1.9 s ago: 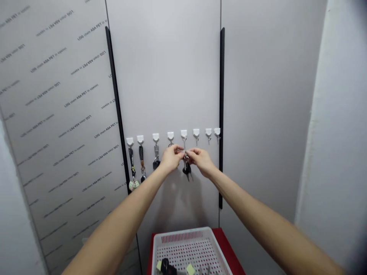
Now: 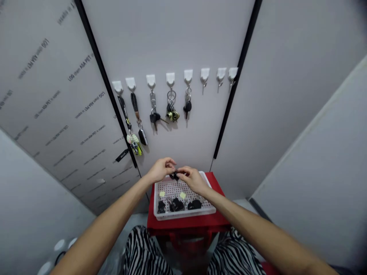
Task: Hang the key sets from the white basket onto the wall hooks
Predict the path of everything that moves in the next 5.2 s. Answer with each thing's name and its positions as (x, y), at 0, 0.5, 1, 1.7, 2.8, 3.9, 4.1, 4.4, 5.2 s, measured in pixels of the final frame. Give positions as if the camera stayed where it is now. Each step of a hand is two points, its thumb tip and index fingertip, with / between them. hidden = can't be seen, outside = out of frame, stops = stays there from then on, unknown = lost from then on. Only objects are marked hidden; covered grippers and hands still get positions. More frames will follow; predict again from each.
pair of black-headed keys on a ring: (174, 175) (200, 119) (202, 99) stops
bunch of black-headed keys: (194, 205) (194, 205) (194, 205) (190, 203) (214, 104) (218, 98) stops
silver and black key bunch: (177, 205) (177, 205) (177, 205) (177, 205) (177, 205) (176, 196) (175, 199) (192, 173) (241, 91)
left hand: (175, 172)/(176, 167) (197, 116)/(200, 108) (198, 106)/(201, 97) (177, 207)/(179, 201) (217, 105)/(214, 98) (169, 202)/(172, 196) (171, 200)/(173, 197) (187, 178)/(191, 171) (217, 124)/(216, 116)
right hand: (178, 175)/(175, 174) (205, 111)/(203, 115) (208, 86)/(206, 92) (191, 208)/(187, 204) (221, 91)/(221, 92) (181, 199)/(175, 194) (183, 198)/(180, 198) (193, 169)/(192, 171) (236, 88)/(240, 87)

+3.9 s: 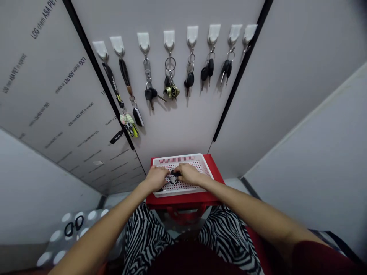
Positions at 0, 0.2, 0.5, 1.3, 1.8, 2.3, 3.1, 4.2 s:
silver and black key bunch: (173, 177) (173, 180) (192, 154) (266, 47) (258, 50) (254, 58) (246, 62) (242, 67)
left hand: (167, 182)/(170, 177) (168, 181)/(171, 177) (185, 159)/(189, 153) (222, 100)/(222, 90) (219, 108)/(219, 100) (198, 124)/(197, 118) (174, 136)/(174, 130) (142, 38)/outside
right hand: (178, 179)/(173, 175) (181, 178)/(177, 179) (192, 151)/(191, 153) (252, 52)/(258, 51) (253, 44)/(252, 49) (256, 60)/(258, 62) (244, 66)/(253, 59) (161, 42)/outside

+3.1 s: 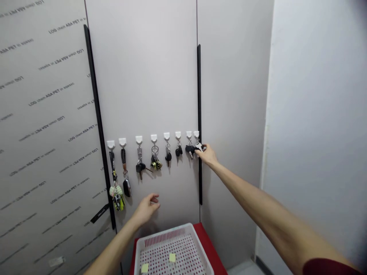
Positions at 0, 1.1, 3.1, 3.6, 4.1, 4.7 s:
black keys with metal clip: (140, 164) (140, 164) (158, 161) (140, 143) (127, 140) (163, 251)
small ring of black-headed keys: (169, 156) (169, 156) (169, 156) (169, 156) (169, 156) (172, 140)
pair of black-headed keys on a ring: (179, 151) (179, 151) (174, 151) (177, 132) (178, 144) (177, 130)
left hand: (159, 205)/(159, 198) (141, 161)/(117, 137) (164, 156)/(162, 155) (140, 135)/(140, 131) (130, 131)/(132, 130) (162, 256)/(167, 249)
right hand: (198, 151)/(203, 146) (149, 161)/(160, 132) (175, 149)/(178, 148) (175, 135)/(176, 134) (173, 144)/(172, 146) (172, 136)/(172, 136)

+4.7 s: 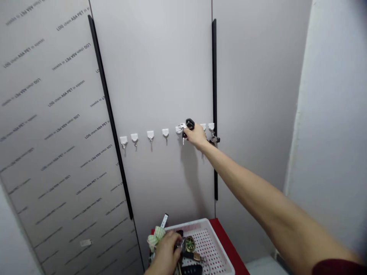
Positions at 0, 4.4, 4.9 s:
lanyard key set with green charm and neon tag: (157, 238) (157, 238) (166, 243)
left hand: (179, 251)/(184, 244) (165, 182)/(172, 202) (164, 235)/(163, 231)
right hand: (185, 130)/(184, 129) (178, 176)/(181, 195) (171, 218)/(175, 239)

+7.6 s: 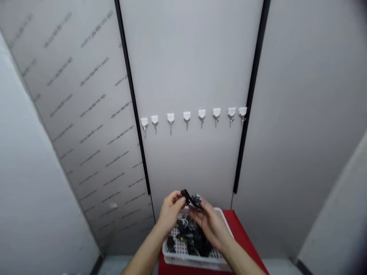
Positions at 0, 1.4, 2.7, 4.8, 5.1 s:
lanyard key set with green charm and neon tag: (191, 202) (150, 172) stops
black keys with metal clip: hidden hidden hidden (178, 187) (186, 173)
left hand: (186, 196)/(186, 197) (141, 131)/(138, 133) (189, 234)/(188, 228) unknown
right hand: (201, 201)/(197, 200) (148, 137)/(151, 136) (201, 236)/(197, 226) (187, 195)/(186, 185) (197, 173)/(198, 172)

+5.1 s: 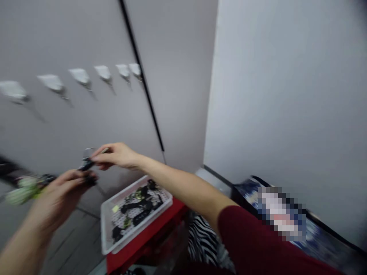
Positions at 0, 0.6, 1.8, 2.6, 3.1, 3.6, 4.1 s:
black keys with metal clip: (87, 167) (83, 176) (9, 155) (22, 149) stops
large key ring with brass trinkets: (128, 199) (128, 199) (128, 199) (128, 199) (128, 199) (125, 206) (108, 199)
left hand: (87, 176)/(88, 178) (68, 180)/(73, 176) outside (36, 179)/(21, 169) (127, 207)/(129, 199) (129, 207)/(129, 202) (114, 193)/(118, 193)
right hand: (93, 161)/(93, 159) (87, 158)/(85, 157) outside (56, 159)/(53, 157) (139, 197)/(136, 193) (135, 202)/(132, 198) (116, 195)/(113, 191)

